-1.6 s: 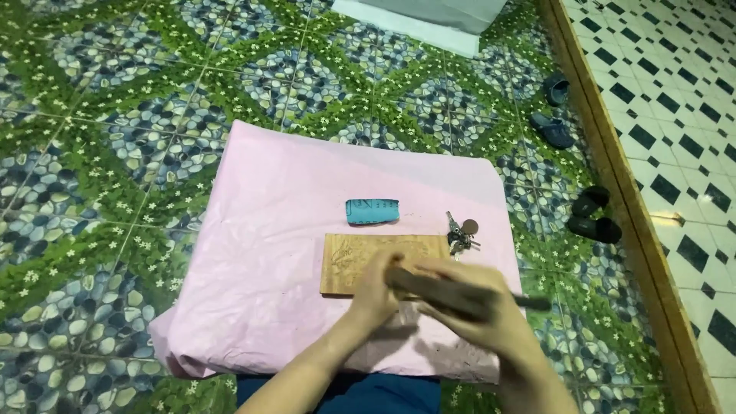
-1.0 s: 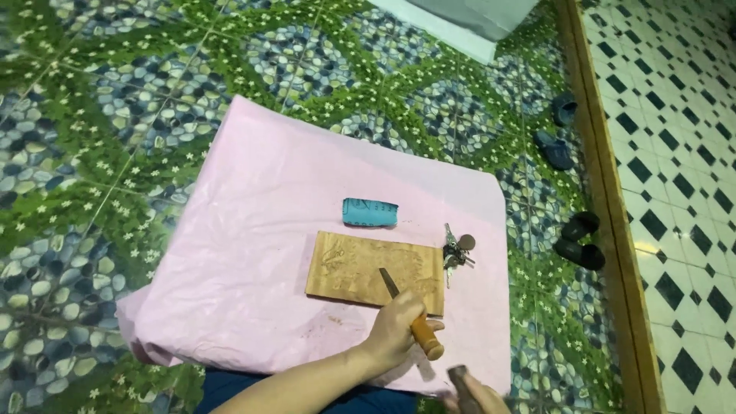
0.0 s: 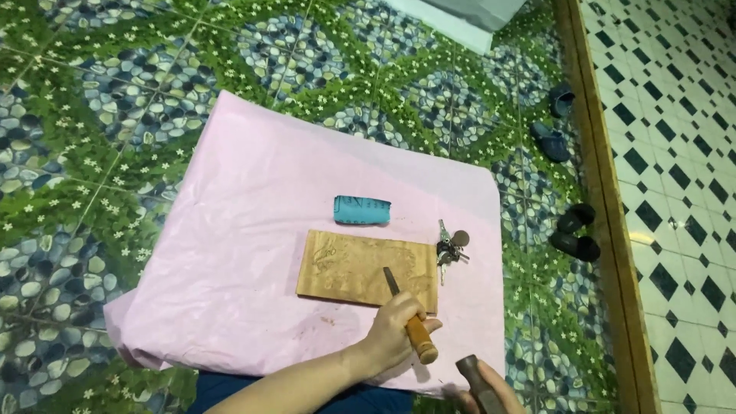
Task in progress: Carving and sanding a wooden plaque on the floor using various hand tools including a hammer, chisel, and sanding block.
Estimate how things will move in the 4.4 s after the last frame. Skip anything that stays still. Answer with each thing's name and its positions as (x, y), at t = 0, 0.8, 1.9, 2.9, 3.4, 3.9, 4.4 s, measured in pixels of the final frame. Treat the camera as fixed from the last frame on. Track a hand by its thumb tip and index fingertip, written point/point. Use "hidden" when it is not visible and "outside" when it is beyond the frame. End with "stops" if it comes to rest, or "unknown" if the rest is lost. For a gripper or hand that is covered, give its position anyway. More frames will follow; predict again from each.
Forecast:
wood-handled chisel: (411, 317) (412, 309) (409, 303) (404, 291) (398, 291) stops
claw hammer: (483, 389) (474, 374) (470, 363) (482, 363) (471, 361) (470, 360) (459, 352)
left hand: (433, 327)/(420, 322) (434, 313)/(418, 315) (430, 299)/(416, 306) (425, 281)/(406, 296) (419, 285)/(403, 296) stops
right hand: (472, 390)/(474, 358) (448, 379)/(467, 350) (438, 355)/(454, 326) (445, 346)/(465, 318) (438, 354)/(453, 317) (431, 347)/(448, 316) (428, 349)/(440, 314)

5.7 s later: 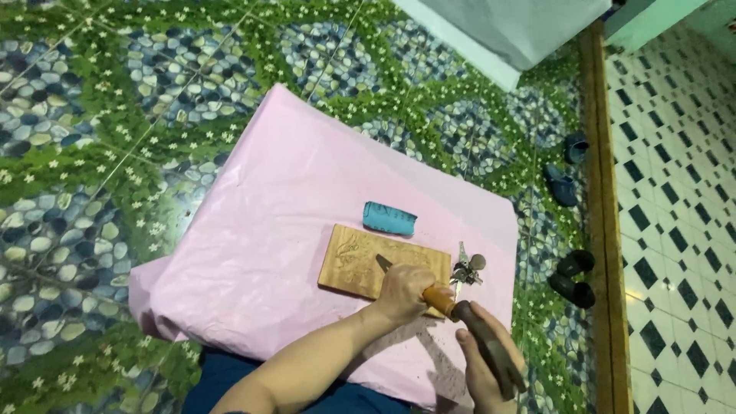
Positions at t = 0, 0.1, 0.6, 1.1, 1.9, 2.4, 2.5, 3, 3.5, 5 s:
wood-handled chisel: (423, 289) (419, 291) (422, 290) (418, 286) (427, 287) (425, 288) (424, 285) (426, 292) (426, 293) (428, 304)
claw hammer: (490, 354) (502, 361) (505, 364) (497, 351) (506, 355) (507, 358) (508, 357) (505, 352) (499, 352) (501, 362)
left hand: (454, 291)/(425, 300) (453, 286)/(424, 296) (454, 284)/(425, 297) (448, 282)/(422, 291) (450, 281)/(429, 295) (450, 284)/(425, 293) (446, 283)/(425, 292) (437, 294)/(426, 299) (433, 300)/(431, 304) (441, 303)/(431, 311)
right hand: (467, 339)/(486, 314) (467, 339)/(486, 317) (479, 339)/(497, 317) (467, 331)/(484, 307) (479, 333)/(496, 309) (485, 336)/(497, 310) (484, 333)/(497, 308) (479, 332)/(493, 309) (469, 337)/(486, 314) (473, 344)/(488, 322)

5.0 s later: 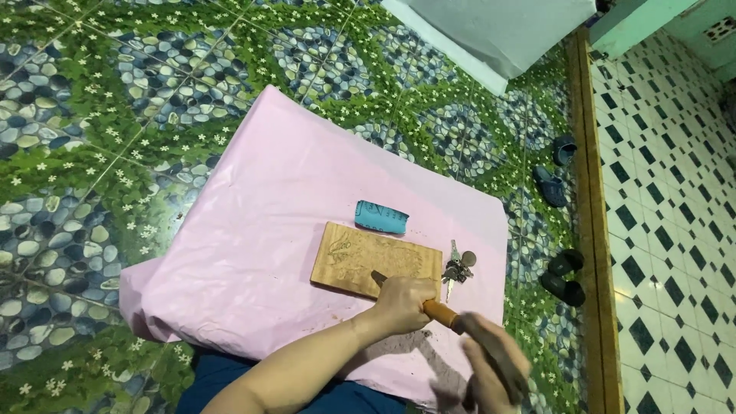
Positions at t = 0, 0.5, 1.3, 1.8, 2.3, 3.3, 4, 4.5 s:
wood-handled chisel: (420, 302) (420, 293) (428, 297) (421, 286) (422, 290) stops
claw hammer: (492, 359) (497, 355) (506, 364) (503, 351) (502, 359) (499, 365) (498, 369) (487, 363)
right hand: (465, 342)/(479, 320) (476, 342)/(487, 318) (489, 339)/(502, 321) (477, 333)/(493, 314) (473, 338)/(489, 318) (463, 342)/(483, 323) (465, 353)/(484, 333) (455, 351)/(472, 329)

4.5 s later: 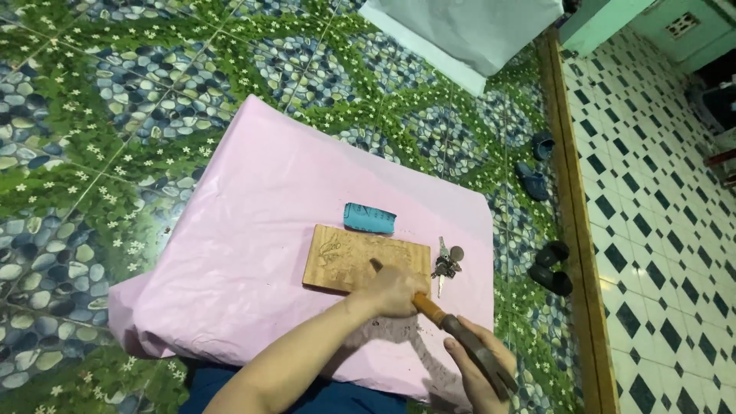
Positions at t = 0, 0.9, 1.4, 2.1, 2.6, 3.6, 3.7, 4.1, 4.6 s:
wood-handled chisel: (412, 294) (414, 308) (378, 299) (288, 320) (297, 321) (287, 318) stops
claw hammer: (481, 356) (494, 375) (481, 362) (397, 352) (390, 353) stops
blue sanding block: (369, 219) (369, 219) (369, 219) (369, 219) (366, 217) (380, 266) (396, 270) (408, 265) (376, 265)
left hand: (417, 305)/(414, 310) (423, 316)/(415, 316) (392, 315)/(387, 309) (311, 333)/(315, 317) (321, 330)/(324, 313) (311, 330)/(316, 313) stops
right hand: (448, 347)/(463, 324) (465, 360)/(483, 340) (451, 351)/(463, 328) (360, 354)/(349, 335) (351, 234)/(350, 212) (372, 274)/(368, 260) (381, 276)/(376, 259) (394, 268)/(391, 254) (376, 274)/(367, 263)

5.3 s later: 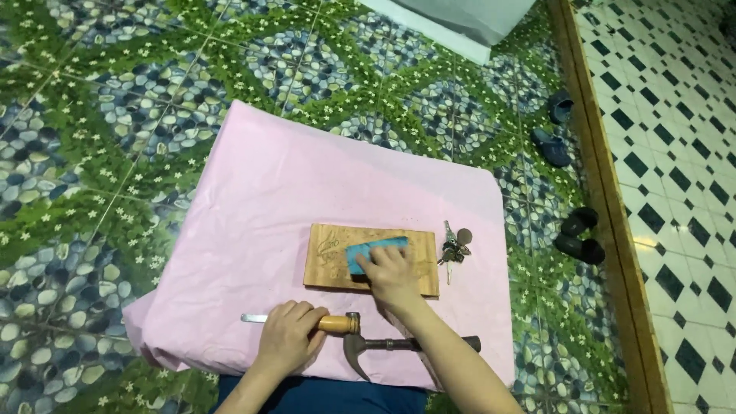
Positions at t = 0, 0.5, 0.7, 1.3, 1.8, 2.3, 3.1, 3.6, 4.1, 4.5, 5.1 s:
blue sanding block: (377, 255) (396, 248) (405, 261) (425, 266) (450, 276) (424, 247) (409, 264) (406, 283) (380, 262) (382, 249) (381, 263)
right hand: (378, 265)/(365, 254) (388, 263)/(379, 250) (396, 268)/(388, 257) (408, 273)/(399, 262) (436, 281)/(423, 269) (415, 255)/(413, 245) (393, 269)/(394, 265) (400, 288)/(398, 278) (370, 269)/(374, 260) (361, 264)/(360, 257) (368, 267)/(369, 260)

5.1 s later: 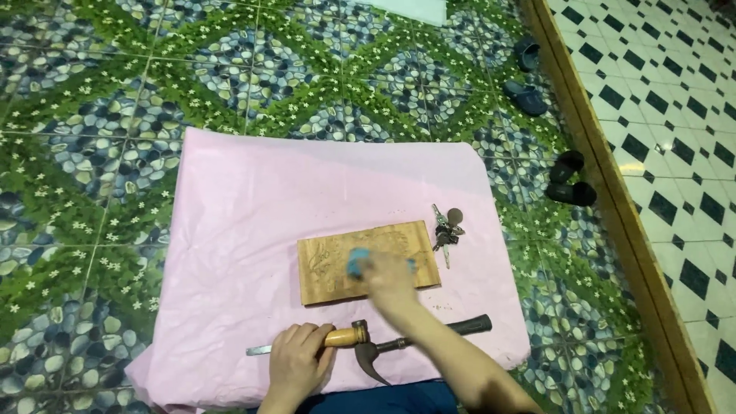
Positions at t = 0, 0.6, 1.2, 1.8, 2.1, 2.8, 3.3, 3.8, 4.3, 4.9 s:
blue sanding block: (375, 265) (407, 252) (410, 258) (391, 262) (381, 266) (387, 249) (386, 254) (368, 270) (414, 270) (386, 258)
right hand: (363, 272)/(363, 264) (395, 264)/(393, 258) (399, 273)/(400, 271) (387, 266)/(387, 262) (376, 271)/(381, 264) (370, 265)/(370, 262) (378, 262)/(375, 257) (372, 276)/(366, 268) (402, 284)/(401, 276) (378, 268)/(379, 265)

